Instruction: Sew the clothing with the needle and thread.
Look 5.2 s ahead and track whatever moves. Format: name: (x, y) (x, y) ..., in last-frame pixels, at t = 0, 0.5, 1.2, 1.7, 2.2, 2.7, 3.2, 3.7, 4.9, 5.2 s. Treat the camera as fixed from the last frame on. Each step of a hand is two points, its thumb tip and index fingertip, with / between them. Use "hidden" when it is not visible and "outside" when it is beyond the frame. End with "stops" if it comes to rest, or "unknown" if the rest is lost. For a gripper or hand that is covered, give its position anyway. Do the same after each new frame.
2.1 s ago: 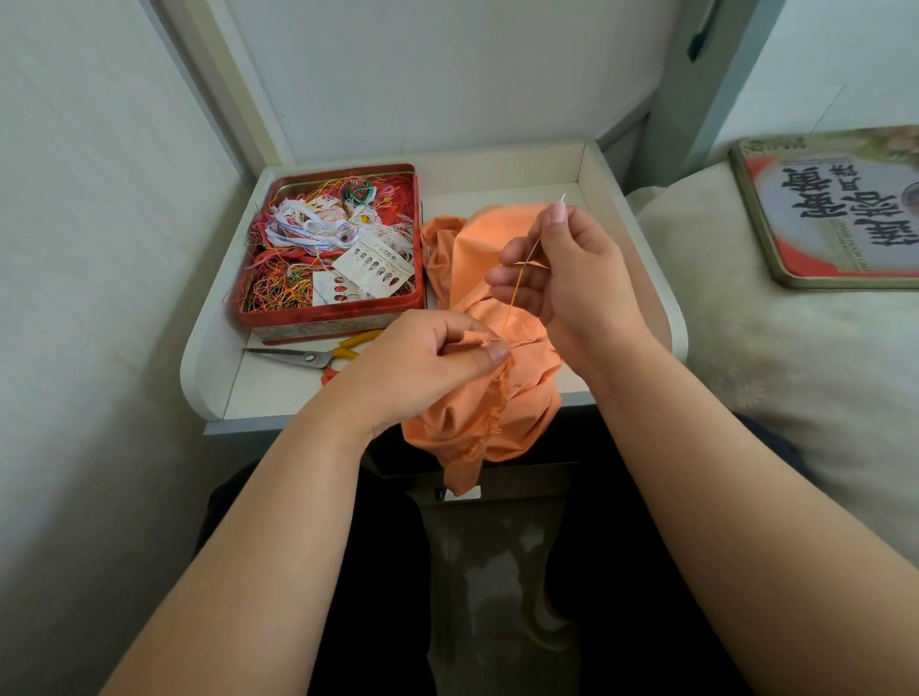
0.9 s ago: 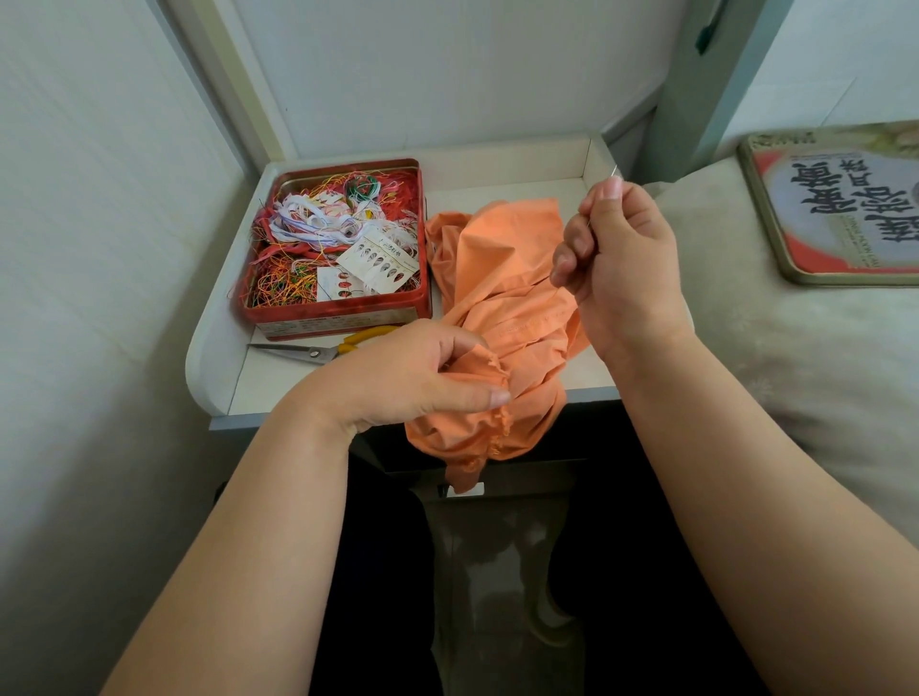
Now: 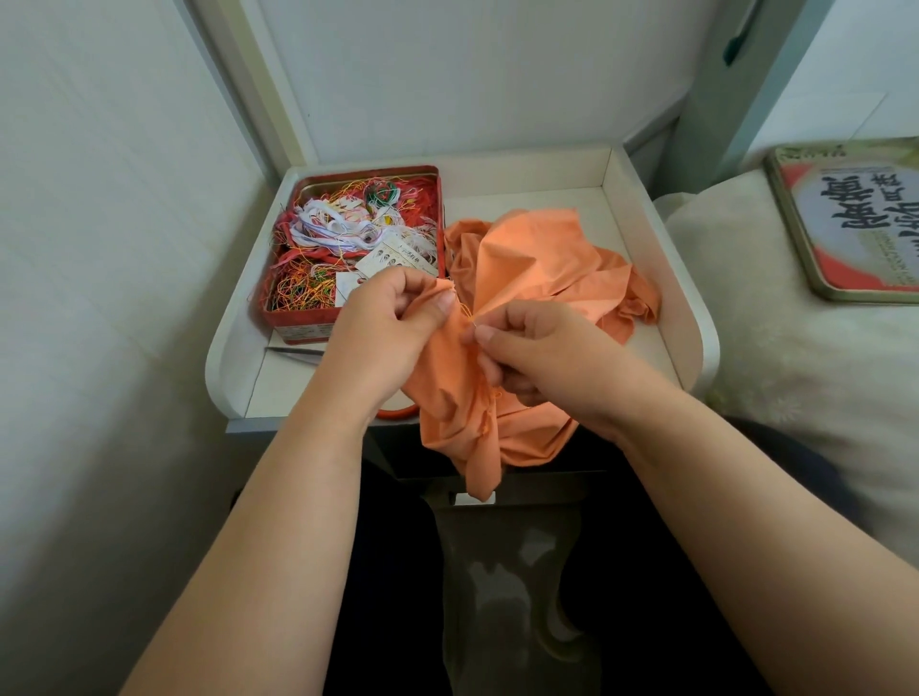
orange garment: (510, 330) (515, 335) (528, 338) (526, 343) (526, 345) (527, 348) (526, 346) (532, 346) (518, 354) (530, 353)
sewing needle with orange thread: (468, 321) (471, 315) (503, 297) (508, 293) (583, 247) (560, 278) (636, 230) (643, 222) (557, 228) (583, 257)
left hand: (451, 288)/(450, 286) (461, 286)/(464, 283) (497, 304)/(497, 300) (489, 317)/(508, 307) (515, 330)/(520, 331) (511, 329)/(513, 325) (518, 353)/(520, 351) (540, 370)/(534, 371) (497, 294)/(505, 309) (528, 357)/(529, 370)
right hand: (477, 329)/(465, 345) (475, 325)/(470, 348) (507, 289)/(518, 284) (505, 286)/(494, 327) (587, 253)/(557, 279) (558, 282)/(548, 290) (641, 230)/(607, 238) (649, 224)/(626, 241) (558, 226)/(544, 260) (576, 278)/(595, 268)

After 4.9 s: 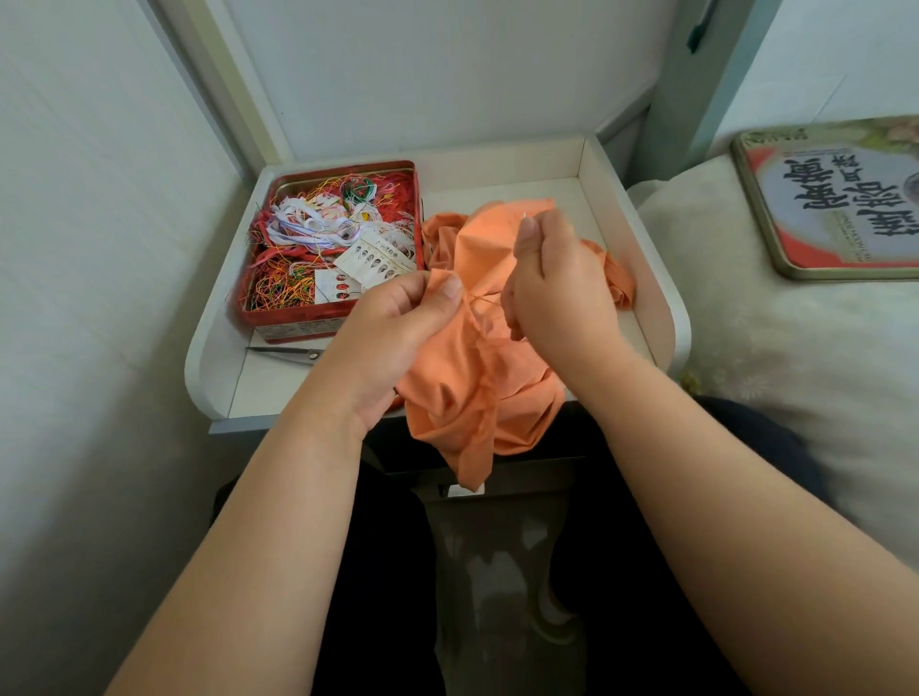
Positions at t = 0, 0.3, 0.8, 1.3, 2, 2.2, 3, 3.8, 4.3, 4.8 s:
orange garment: (491, 342) (501, 339) (489, 336) (485, 320) (486, 320) (489, 320) (493, 328) (499, 336) stops
sewing needle with orange thread: (526, 217) (554, 244) (504, 249) (440, 292) (448, 292) (460, 292) (458, 286) (496, 256) (512, 264) (556, 232)
left hand: (468, 284)/(477, 298) (499, 344)/(501, 357) (465, 283)/(479, 298) (420, 261)/(428, 266) (424, 268)/(427, 262) (446, 279)/(453, 273) (448, 284)/(451, 277) (479, 304)/(483, 295) (490, 310)/(496, 300) (493, 324)/(499, 304)
right hand: (526, 215)/(515, 249) (548, 266)/(564, 255) (508, 257)/(510, 262) (443, 298)/(447, 322) (458, 295)/(461, 323) (469, 290)/(473, 321) (459, 284)/(456, 325) (490, 249)/(480, 289) (504, 264)/(498, 289) (550, 228)/(534, 255)

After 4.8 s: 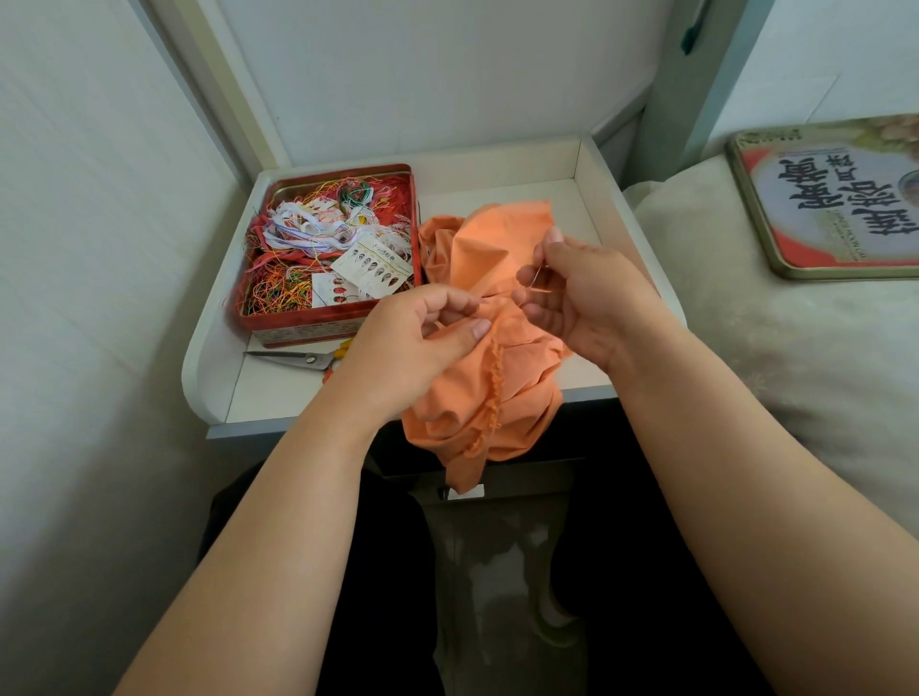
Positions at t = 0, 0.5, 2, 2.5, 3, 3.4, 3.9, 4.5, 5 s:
sewing needle with orange thread: (551, 234) (552, 217) (574, 207) (599, 199) (514, 244) (508, 247) (513, 247) (510, 250) (546, 236)
left hand: (489, 326)/(495, 307) (503, 314)/(504, 316) (524, 375)/(521, 408) (530, 392)/(516, 415) (492, 317)/(498, 340) (479, 282)/(488, 296) (450, 271)/(469, 295) (482, 289)/(467, 338) (524, 336)/(517, 359)
right hand: (546, 231)/(529, 258) (546, 210)/(519, 243) (574, 203)/(546, 236) (602, 196)/(571, 227) (516, 241)/(499, 281) (509, 247)/(491, 274) (514, 245)/(495, 282) (514, 243)/(516, 290) (536, 235)/(538, 254)

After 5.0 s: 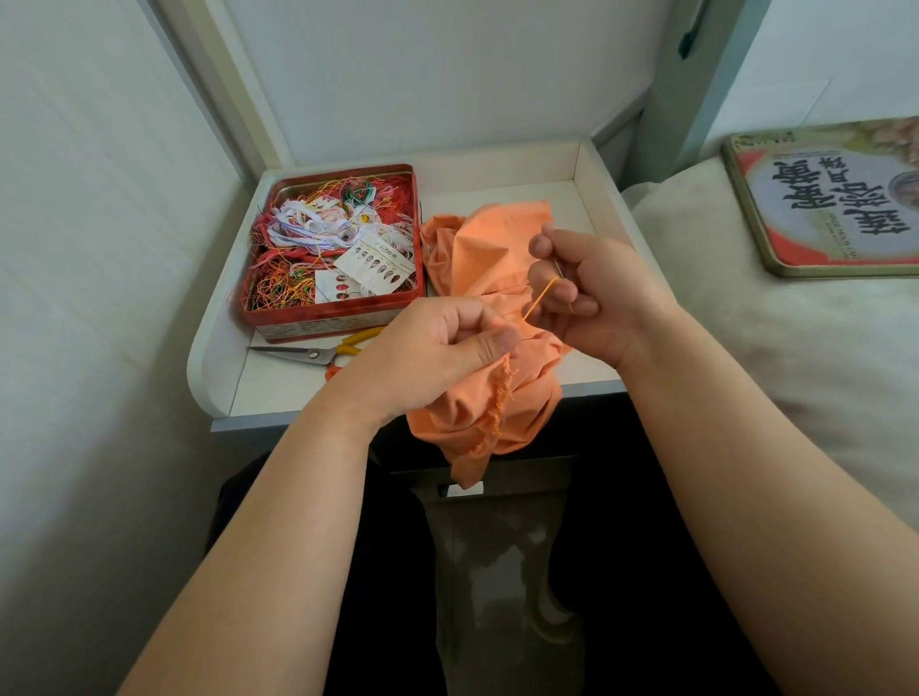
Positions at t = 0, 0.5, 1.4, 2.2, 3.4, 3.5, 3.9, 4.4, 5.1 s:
sewing needle with orange thread: (546, 232) (562, 197) (456, 288) (476, 287) (491, 275) (493, 274) (483, 277) (467, 290) (509, 268)
left hand: (524, 328)/(518, 351) (454, 276)/(447, 281) (431, 260)/(431, 253) (465, 278)/(470, 284) (478, 275)/(478, 271) (482, 276)/(485, 277) (459, 271)/(462, 261) (447, 264)/(443, 262) (408, 262)/(408, 259)
right hand: (536, 232)/(538, 250) (561, 197)/(537, 238) (465, 294)/(458, 322) (475, 289)/(472, 325) (498, 274)/(493, 257) (500, 271)/(500, 260) (485, 286)/(474, 276) (471, 291)/(464, 321) (509, 289)/(481, 237)

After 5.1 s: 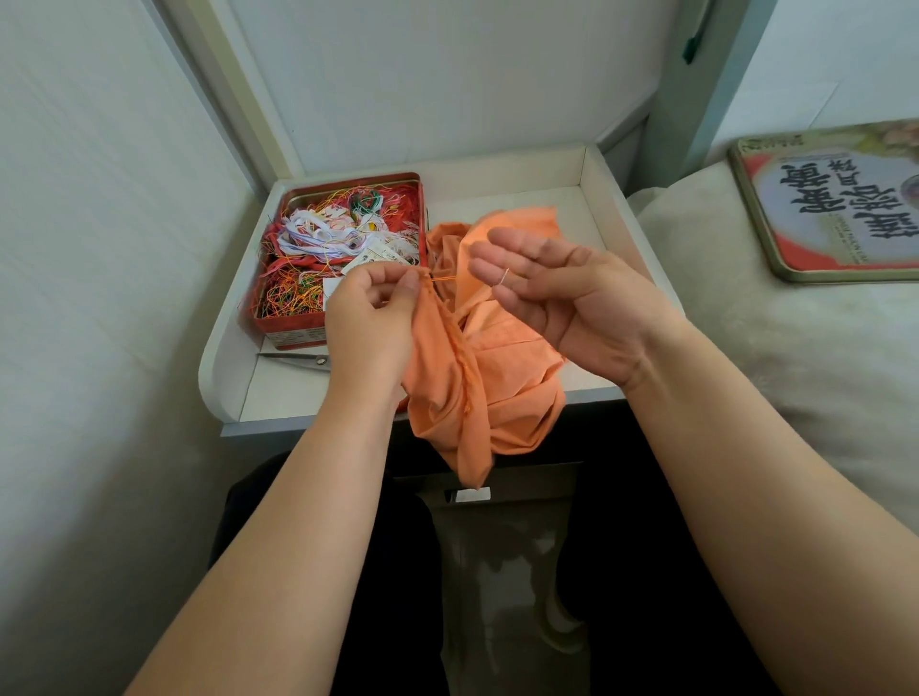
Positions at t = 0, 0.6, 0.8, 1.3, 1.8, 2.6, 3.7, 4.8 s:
sewing needle with orange thread: (510, 276) (488, 289) (518, 277) (467, 287) (457, 310) (475, 291) (512, 253) (506, 249)
left hand: (411, 269)/(411, 267) (413, 276)/(416, 275) (443, 284)/(445, 280) (442, 278)/(446, 278) (432, 275)/(434, 272) (459, 287)/(463, 288) (484, 300)/(490, 298) (497, 294)/(496, 314)
right hand: (510, 296)/(482, 245) (516, 292)/(500, 247) (537, 285)/(528, 251) (470, 291)/(474, 304) (466, 316)/(462, 324) (475, 296)/(465, 313) (502, 259)/(494, 302) (513, 233)/(490, 270)

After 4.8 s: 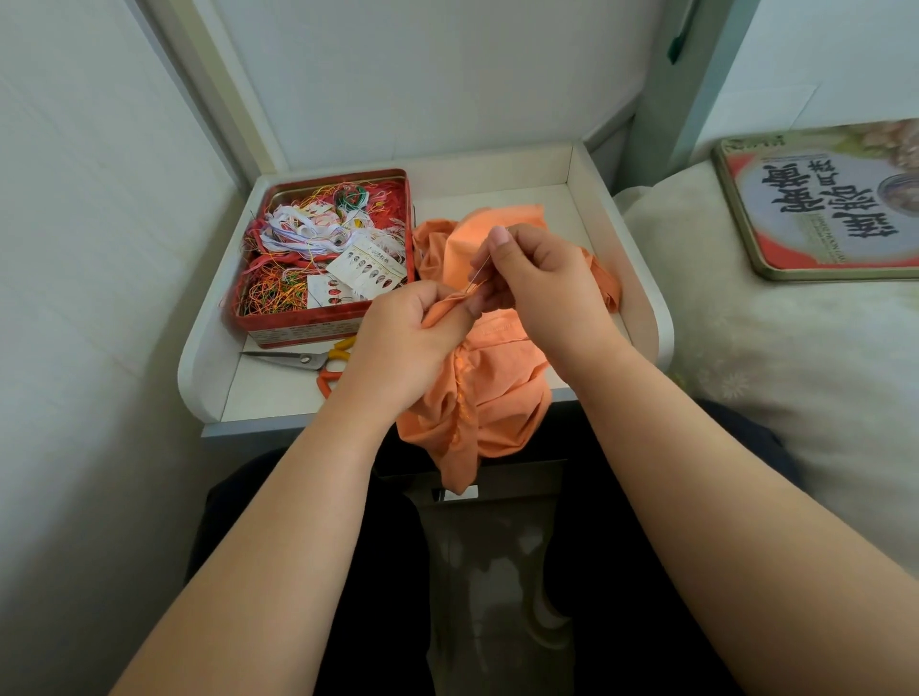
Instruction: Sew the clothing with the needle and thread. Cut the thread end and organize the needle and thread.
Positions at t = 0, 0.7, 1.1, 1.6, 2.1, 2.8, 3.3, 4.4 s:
orange garment: (488, 339) (487, 339) (487, 339) (494, 340) (493, 336) (488, 336) (481, 337) (442, 331)
sewing needle with orange thread: (491, 247) (489, 237) (469, 255) (530, 244) (580, 232) (549, 217) (567, 197) (298, 307)
left hand: (482, 292)/(481, 312) (475, 286)/(467, 304) (484, 297)/(473, 314) (506, 286)/(506, 310) (494, 296)/(500, 309) (462, 277)/(474, 291) (451, 305)/(468, 306) (296, 310)/(307, 269)
right hand: (498, 231)/(475, 267) (488, 228)/(473, 264) (467, 251)/(467, 278) (533, 238)/(508, 260) (582, 223)/(563, 233) (545, 217)/(535, 239) (557, 207)/(533, 230) (333, 371)/(363, 338)

